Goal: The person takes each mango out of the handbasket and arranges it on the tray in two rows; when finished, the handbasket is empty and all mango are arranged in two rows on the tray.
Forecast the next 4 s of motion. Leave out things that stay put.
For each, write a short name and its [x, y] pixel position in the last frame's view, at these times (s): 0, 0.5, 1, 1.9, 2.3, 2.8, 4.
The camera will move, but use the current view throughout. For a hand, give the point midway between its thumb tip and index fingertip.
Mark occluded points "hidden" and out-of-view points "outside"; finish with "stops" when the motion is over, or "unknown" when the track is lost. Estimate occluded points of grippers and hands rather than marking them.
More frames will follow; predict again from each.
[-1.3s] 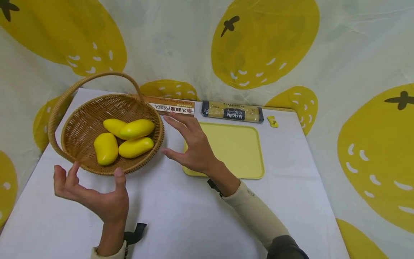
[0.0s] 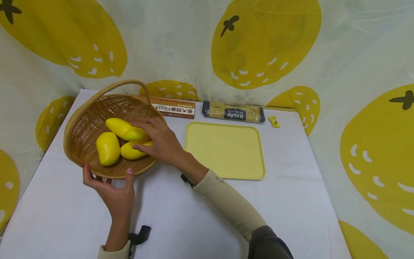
yellow mango: [138, 133] [139, 133] [140, 130] [161, 126] [177, 123] [199, 125] [201, 129]
right hand: [134, 135] [134, 135] [138, 130] [170, 119] [190, 115] [214, 116] [217, 124]

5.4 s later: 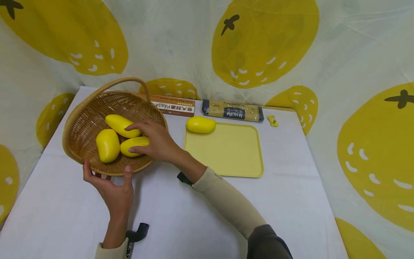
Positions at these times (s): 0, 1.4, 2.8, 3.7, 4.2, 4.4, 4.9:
yellow mango: [136, 147] [133, 148] [143, 131] [183, 120] [201, 123] [206, 123] [222, 126]
right hand: [130, 141] [134, 150] [143, 132] [186, 121] [204, 122] [209, 122] [226, 125]

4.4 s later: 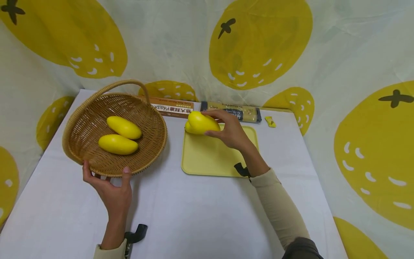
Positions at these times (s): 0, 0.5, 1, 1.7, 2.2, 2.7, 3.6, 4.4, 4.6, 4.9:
yellow mango: [204, 123] [219, 126] [231, 126] [235, 130] [235, 130] [238, 128] stops
right hand: [207, 123] [223, 125] [236, 126] [241, 129] [239, 125] [211, 122] [141, 134] [115, 144] [112, 144] [111, 144]

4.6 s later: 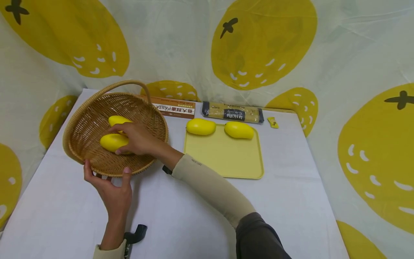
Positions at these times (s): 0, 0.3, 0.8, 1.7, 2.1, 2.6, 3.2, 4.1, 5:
yellow mango: [118, 142] [116, 142] [115, 151] [118, 150] [129, 143] [149, 136] [182, 131] [198, 142] [198, 147]
right hand: [113, 143] [112, 144] [114, 151] [118, 150] [129, 142] [151, 135] [183, 131] [200, 141] [200, 146]

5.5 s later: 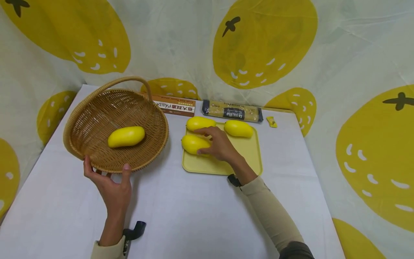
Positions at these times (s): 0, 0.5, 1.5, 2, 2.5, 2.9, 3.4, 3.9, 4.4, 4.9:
yellow mango: [126, 137] [126, 137] [126, 137] [125, 136] [123, 136] [125, 143] [121, 141] [124, 139] [141, 135] [170, 128]
right hand: [199, 142] [177, 132] [127, 135] [124, 136] [125, 138] [127, 142] [124, 143] [126, 140] [142, 135] [174, 128]

